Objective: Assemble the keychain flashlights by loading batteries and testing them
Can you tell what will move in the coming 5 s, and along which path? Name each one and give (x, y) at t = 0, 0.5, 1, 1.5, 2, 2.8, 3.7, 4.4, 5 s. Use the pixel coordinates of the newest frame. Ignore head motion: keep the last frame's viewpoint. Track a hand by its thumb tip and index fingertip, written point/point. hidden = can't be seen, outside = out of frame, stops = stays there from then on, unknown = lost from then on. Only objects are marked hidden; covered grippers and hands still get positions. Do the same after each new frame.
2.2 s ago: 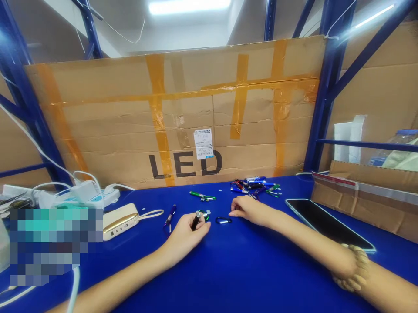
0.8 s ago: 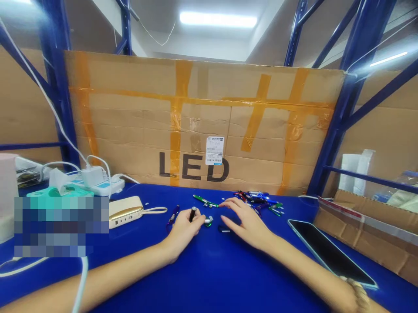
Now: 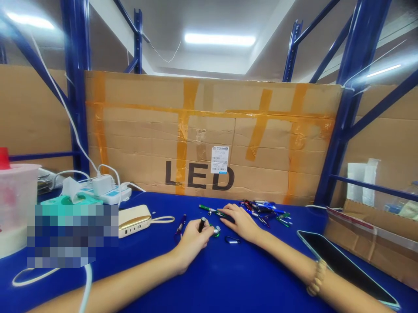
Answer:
black flashlight body: (201, 225) (202, 226) (206, 228) (209, 234) (209, 233) (206, 227) (204, 226) (209, 232) (210, 235)
black carabiner with end cap: (232, 240) (232, 240) (232, 240) (232, 240) (232, 240) (228, 243) (224, 257) (231, 240) (231, 242)
left hand: (218, 227)/(204, 231) (224, 227)/(205, 232) (227, 229)/(209, 235) (223, 238)/(208, 243) (221, 239)/(212, 244) (222, 220)/(213, 239) (221, 219)/(212, 234) (224, 225)/(220, 246) (225, 228)/(215, 244)
right hand: (221, 219)/(216, 212) (226, 212)/(220, 211) (220, 216)/(220, 215) (220, 224)/(215, 223) (219, 239)/(213, 240) (231, 246)/(228, 243) (228, 272)/(220, 253) (234, 241)/(232, 247) (228, 247)/(221, 241)

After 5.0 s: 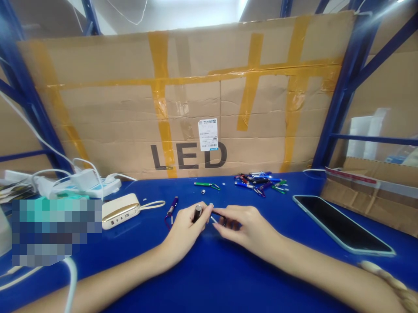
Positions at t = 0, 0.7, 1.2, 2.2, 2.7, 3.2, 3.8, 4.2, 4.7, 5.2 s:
black flashlight body: (197, 215) (200, 216) (197, 212) (200, 216) (192, 210) (185, 205) (201, 225) (206, 226) (210, 229) (210, 229)
black carabiner with end cap: (221, 218) (223, 216) (218, 213) (224, 217) (226, 204) (223, 209) stops
silver button battery: hidden hidden hidden hidden hidden hidden hidden (236, 201) (217, 221) (214, 226)
left hand: (212, 206)/(203, 223) (216, 207)/(209, 225) (212, 204)/(210, 223) (214, 207)/(209, 224) (205, 199)/(199, 212) (199, 194)/(192, 210) (216, 223)/(203, 240) (221, 225)/(207, 239) (213, 233)/(202, 238) (214, 230)/(206, 243)
right hand: (216, 224)/(210, 219) (217, 220)/(213, 221) (215, 215)/(214, 211) (220, 215)/(222, 222) (225, 207)/(222, 209) (225, 198)/(217, 195) (218, 196)/(213, 199) (239, 206)/(234, 202) (213, 230)/(219, 223) (216, 223)/(216, 227)

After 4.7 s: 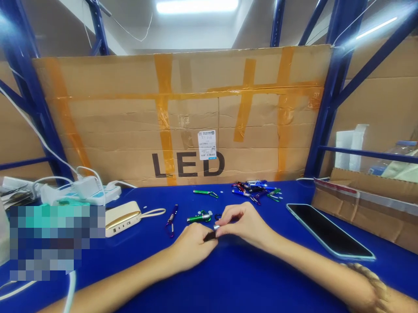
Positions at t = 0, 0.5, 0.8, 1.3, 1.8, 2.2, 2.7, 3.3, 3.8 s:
black flashlight body: (210, 236) (209, 236) (214, 245) (210, 237) (213, 243) (212, 241) (211, 240) (215, 237) (218, 233)
silver button battery: (216, 228) (214, 232) (219, 243) (217, 234) hidden hidden hidden hidden hidden
left hand: (212, 240)/(202, 244) (213, 237)/(206, 250) (214, 242)/(212, 255) (213, 238)/(219, 249) (210, 241)/(210, 251) (210, 240)/(213, 251) (212, 242)/(212, 243) (218, 230)/(217, 235) (220, 227)/(216, 238)
right hand: (213, 237)/(218, 230) (215, 230)/(215, 234) (217, 245)/(223, 248) (215, 236)/(225, 249) (217, 240)/(227, 255) (209, 238)/(226, 256) (208, 232)/(224, 252) (215, 221)/(228, 243) (232, 227)/(221, 228)

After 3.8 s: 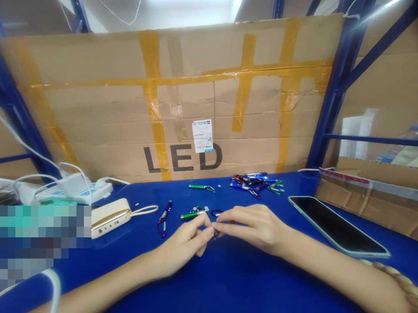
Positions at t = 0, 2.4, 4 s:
black flashlight body: (213, 233) (212, 244) (210, 237)
left hand: (214, 227)/(211, 238) (206, 249)/(217, 236) (213, 242)/(217, 233)
right hand: (227, 227)/(215, 227) (220, 244)/(224, 253) (221, 232)/(228, 247)

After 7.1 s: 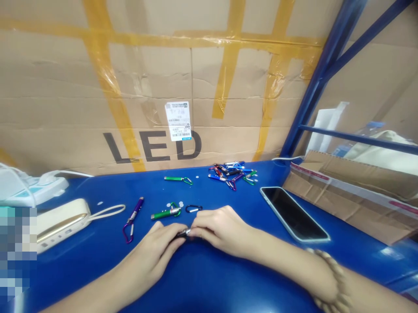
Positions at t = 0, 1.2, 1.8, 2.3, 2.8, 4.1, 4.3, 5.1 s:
black flashlight body: (181, 234) (171, 225) (163, 219) (172, 224) (175, 228) (162, 231) (160, 236) (160, 239)
black carabiner with end cap: (194, 209) (194, 209) (187, 220) (185, 230) (186, 238) (181, 233) (181, 233) (186, 233)
left hand: (182, 239)/(194, 231) (176, 226)/(180, 226) (178, 219)/(172, 226) (186, 225)/(179, 224) (188, 231)/(184, 225) (182, 226)/(171, 236) (178, 224)/(167, 239) (176, 226)/(167, 244)
right hand: (189, 231)/(193, 237) (189, 217)/(190, 221) (196, 222)/(193, 217) (189, 232)/(192, 222) (189, 240)/(190, 228) (182, 240)/(190, 233) (184, 238)/(188, 233) (181, 237)/(182, 241)

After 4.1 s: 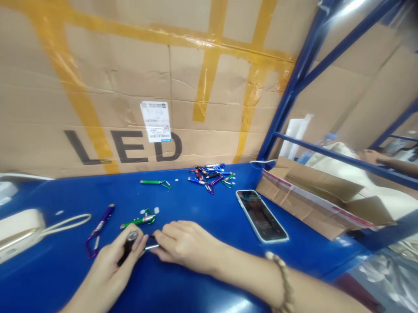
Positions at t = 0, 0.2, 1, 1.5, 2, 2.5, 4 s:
black flashlight body: (127, 246) (123, 252) (123, 256) (143, 246) (139, 238) (125, 238) (122, 248)
black carabiner with end cap: (152, 243) (149, 245) (150, 247) (151, 232) (154, 230) (156, 227) (146, 245)
left hand: (150, 239)/(139, 249) (146, 237)/(132, 255) (142, 240)/(132, 260) (147, 248)/(151, 257) (142, 236)/(154, 230) (141, 231)/(141, 243) (143, 237)/(131, 249)
right hand: (149, 253)/(160, 244) (150, 253)/(158, 245) (145, 253)/(150, 254) (155, 235)/(150, 237) (156, 235)/(152, 234) (156, 233)/(153, 233) (144, 251)/(151, 250)

